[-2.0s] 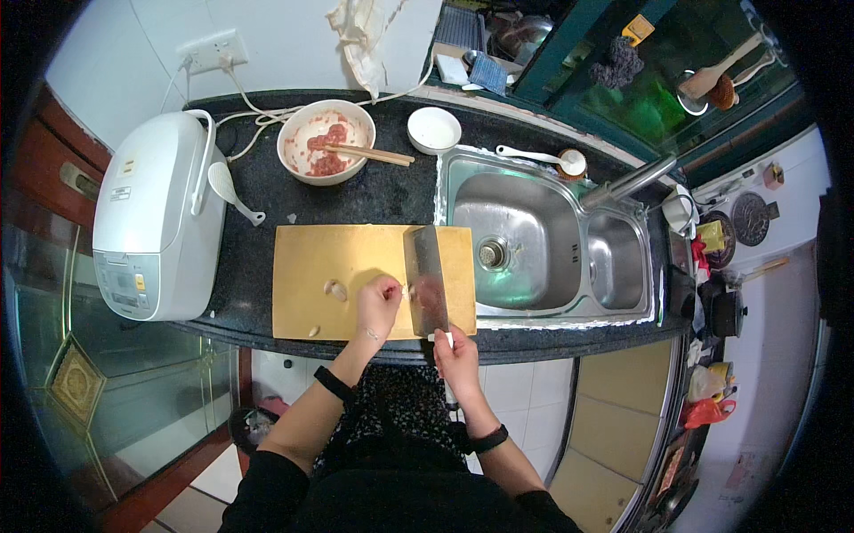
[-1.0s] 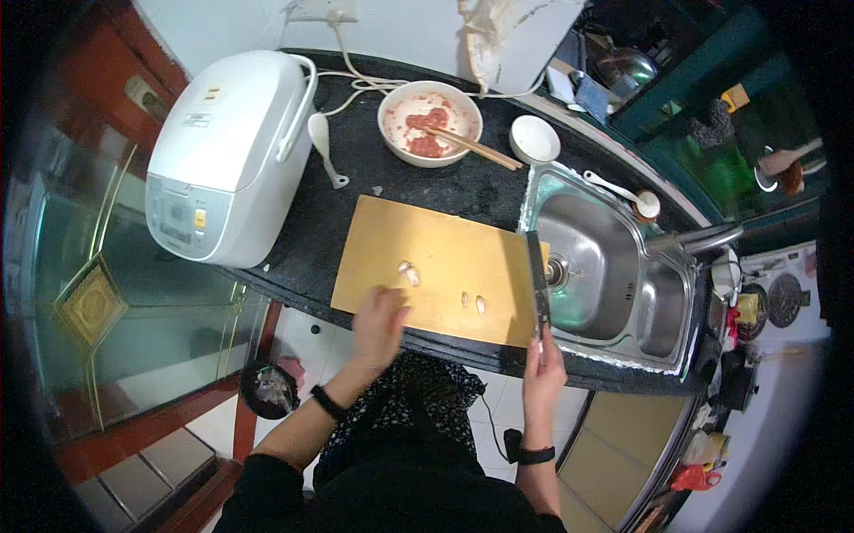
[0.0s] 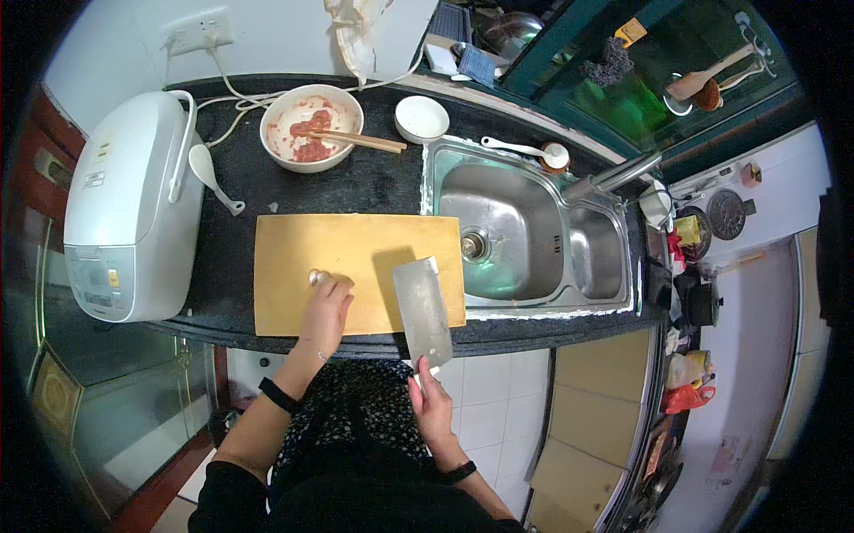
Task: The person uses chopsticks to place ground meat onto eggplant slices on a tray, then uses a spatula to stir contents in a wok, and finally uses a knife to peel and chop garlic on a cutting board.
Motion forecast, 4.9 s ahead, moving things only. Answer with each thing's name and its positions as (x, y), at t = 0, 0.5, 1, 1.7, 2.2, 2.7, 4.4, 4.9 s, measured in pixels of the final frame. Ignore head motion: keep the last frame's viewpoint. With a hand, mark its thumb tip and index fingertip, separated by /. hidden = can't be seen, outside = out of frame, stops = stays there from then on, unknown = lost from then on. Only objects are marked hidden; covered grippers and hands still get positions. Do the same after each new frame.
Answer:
cleaver with white handle: (422, 313) (417, 307) (415, 304) (421, 319) (393, 321) (450, 304) (407, 290) (437, 308)
garlic clove: (323, 277) (323, 277) (323, 277) (323, 277) (323, 277) (323, 277) (317, 276) (402, 290)
garlic clove: hidden (359, 300) (399, 300) (353, 267) (334, 264) stops
garlic clove: hidden hidden (346, 285) (337, 282) (330, 280) hidden (323, 279) (323, 279)
left hand: (350, 296)/(353, 286) (363, 304)/(359, 292) (403, 297)/(395, 283) (349, 270)/(351, 257) (334, 284)/(333, 277) (415, 314)/(413, 309) (321, 281)/(320, 273) (401, 305)/(399, 283)
right hand: (410, 383)/(423, 358) (415, 376)/(426, 350) (427, 367)/(425, 344) (414, 384)/(424, 359) (399, 387)/(406, 361) (445, 368)/(449, 344) (412, 360)/(418, 334) (430, 369)/(440, 346)

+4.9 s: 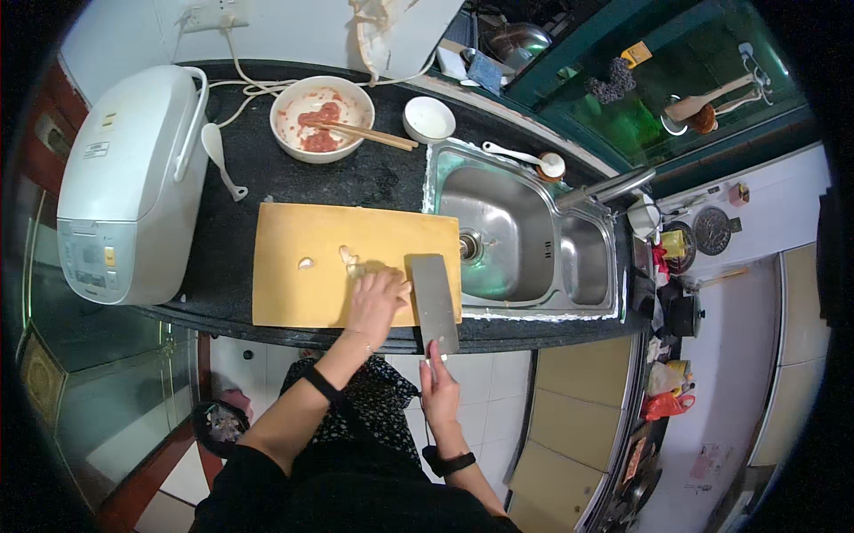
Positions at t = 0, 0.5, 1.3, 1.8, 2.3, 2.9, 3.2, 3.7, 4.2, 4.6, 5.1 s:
cleaver with white handle: (434, 305) (417, 309) (409, 292) (431, 285) (425, 299) (439, 284) (408, 305) (431, 292) (408, 250) (395, 238) (395, 237)
garlic clove: (306, 263) (306, 265) (306, 269) (393, 298) (400, 303) (410, 308) (409, 308) (408, 307) (400, 300) (401, 293) (390, 287)
garlic clove: (404, 285) (387, 279) (353, 266) stops
left hand: (399, 300)/(398, 278) (314, 274)/(309, 249) (309, 274)/(308, 268) (395, 301)/(391, 293) (367, 286)/(365, 271) (365, 299)/(365, 284) (367, 305)/(367, 288) (406, 320)/(405, 296) (392, 297)/(392, 294) (391, 290)/(390, 286) (362, 295)/(356, 291)
right hand: (424, 365)/(436, 342) (415, 374)/(424, 347) (407, 360)/(413, 333) (425, 351)/(432, 327) (409, 362)/(419, 337) (424, 360)/(437, 334) (402, 364)/(413, 336) (443, 351)/(440, 329) (432, 305)/(441, 274) (425, 290)/(427, 268) (392, 299)/(389, 278)

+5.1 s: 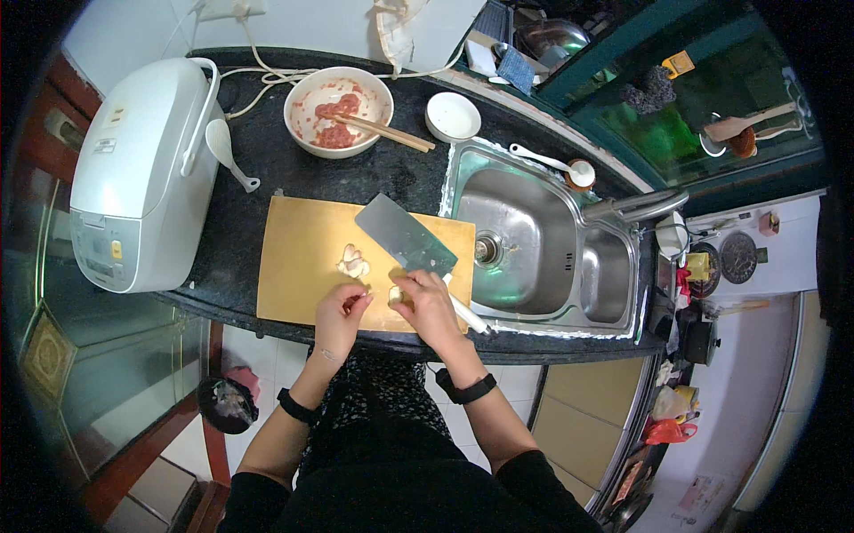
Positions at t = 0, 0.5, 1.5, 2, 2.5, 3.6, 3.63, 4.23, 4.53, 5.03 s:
cleaver with white handle: (407, 240) (407, 240) (407, 240) (407, 240) (407, 240) (407, 240) (407, 240) (407, 240) (407, 241) (452, 247)
garlic clove: (395, 293) (381, 283) stops
garlic clove: (358, 268) (358, 268) (358, 268) (359, 268) (357, 267) (382, 285) (381, 284) (368, 298) (372, 299) (395, 296)
left hand: (368, 296)/(363, 291) (359, 296)/(358, 292) (362, 309)/(359, 302) (362, 293)/(359, 276) (353, 266)/(353, 264) (368, 278)/(379, 280) (367, 278)/(379, 278) (363, 272)/(386, 278) (370, 272)/(395, 274) (389, 288)/(399, 289)
right hand: (399, 302)/(398, 281) (403, 298)/(409, 278) (399, 309)/(401, 298) (492, 300)/(492, 292) (468, 288)/(469, 278) (403, 281)/(399, 285) (407, 280)/(404, 284) (508, 297)/(521, 280) (440, 309)/(447, 284) (457, 312)/(464, 292)

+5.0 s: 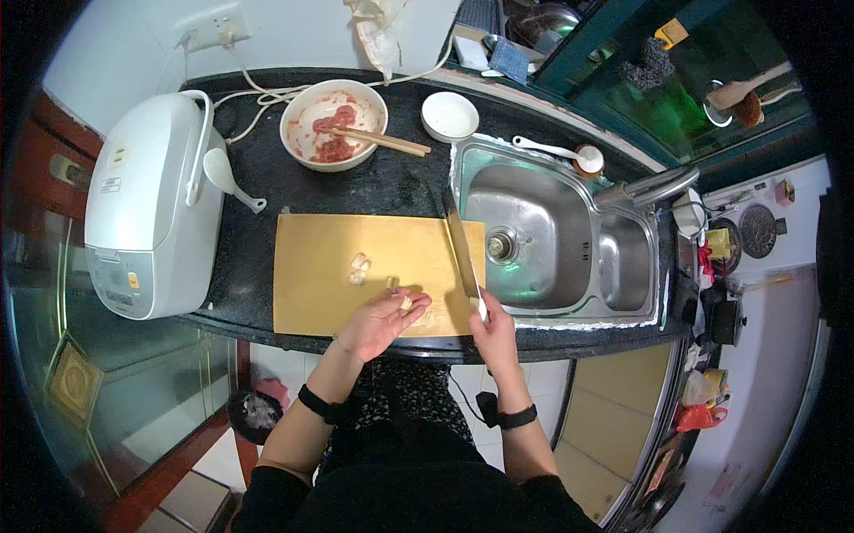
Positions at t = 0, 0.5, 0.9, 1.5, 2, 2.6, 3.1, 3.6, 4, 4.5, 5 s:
cleaver with white handle: (460, 248) (488, 272) (468, 277) (440, 276) (500, 264) (413, 278) (434, 252) stops
garlic clove: (406, 302) (447, 292) (444, 284) (439, 289) (425, 293) (406, 299) stops
garlic clove: (356, 277) (356, 277) (356, 277) (356, 277) (356, 277) (352, 280) (376, 289) (407, 301) (402, 299) (405, 297) (413, 303)
left hand: (401, 295)/(411, 295) (442, 289)/(441, 287) (437, 290)/(438, 279) (433, 298)/(440, 286) (435, 297)/(434, 290) (355, 286)/(349, 276) (379, 295)/(379, 287) (401, 302)/(407, 298) (393, 298)/(400, 289) (400, 294)/(408, 293) (407, 299)/(409, 299)
right hand: (472, 313)/(478, 292) (491, 336)/(492, 318) (480, 339)/(479, 326) (451, 339)/(457, 331) (507, 323)/(510, 311) (440, 343)/(443, 324) (454, 307)/(464, 284) (418, 301)/(420, 300) (418, 305)/(421, 301) (434, 302)/(436, 299) (423, 306)/(422, 302)

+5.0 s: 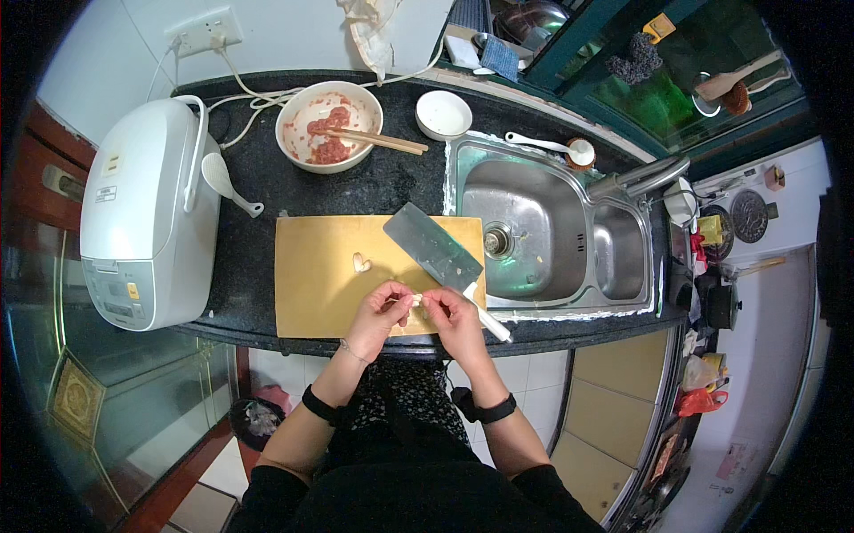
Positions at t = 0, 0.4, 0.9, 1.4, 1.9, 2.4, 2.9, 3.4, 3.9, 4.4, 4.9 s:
garlic clove: (360, 263) (360, 263) (360, 263) (360, 263) (360, 263) (360, 263) (360, 263) (354, 261) (388, 293) (403, 293) (409, 294)
left hand: (409, 297)/(411, 297) (410, 297)/(411, 296) (407, 297)/(409, 295) (414, 300)/(407, 284) (408, 307)/(411, 299) (378, 292)/(377, 280) (352, 284)/(349, 267) (342, 270)/(338, 261) (385, 286)/(388, 290) (401, 288)/(401, 288) (406, 296)/(407, 292)
right hand: (425, 303)/(425, 299) (422, 298)/(420, 296) (429, 293)/(419, 295) (425, 293)/(418, 294) (447, 285)/(441, 284) (516, 291)/(521, 275) (454, 303)/(455, 288) (354, 261)/(356, 251) (397, 288)/(394, 285) (410, 293)/(408, 290) (416, 299)/(414, 295)

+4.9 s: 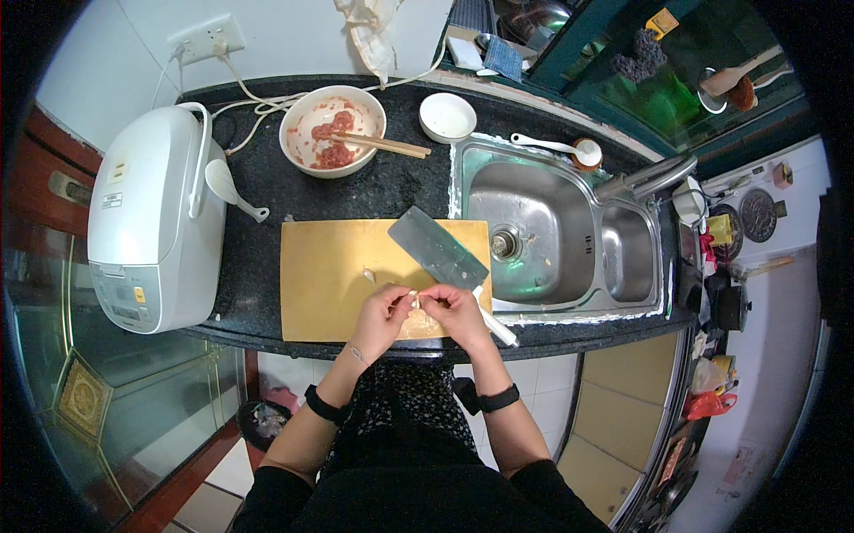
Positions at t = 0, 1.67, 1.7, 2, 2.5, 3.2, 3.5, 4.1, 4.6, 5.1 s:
garlic clove: (414, 298) (407, 296) (407, 296) (400, 289) (397, 292) (403, 290) (406, 296) (393, 298) (393, 294) hidden
left hand: (411, 300)/(412, 296) (403, 295)/(409, 294) (403, 295)/(409, 294) (393, 287)/(399, 287) (392, 291)/(396, 289) (398, 292)/(401, 287) (404, 296)/(406, 286) (389, 296)/(400, 294) (395, 301)/(391, 291) (410, 304)/(414, 304)
right hand: (421, 303)/(420, 299) (416, 296)/(417, 296) (416, 296)/(417, 296) (426, 288)/(428, 286) (431, 282)/(429, 281) (417, 299)/(414, 292) (416, 302)/(415, 294) (431, 291)/(426, 292) (429, 294)/(425, 292) (422, 302)/(421, 299)

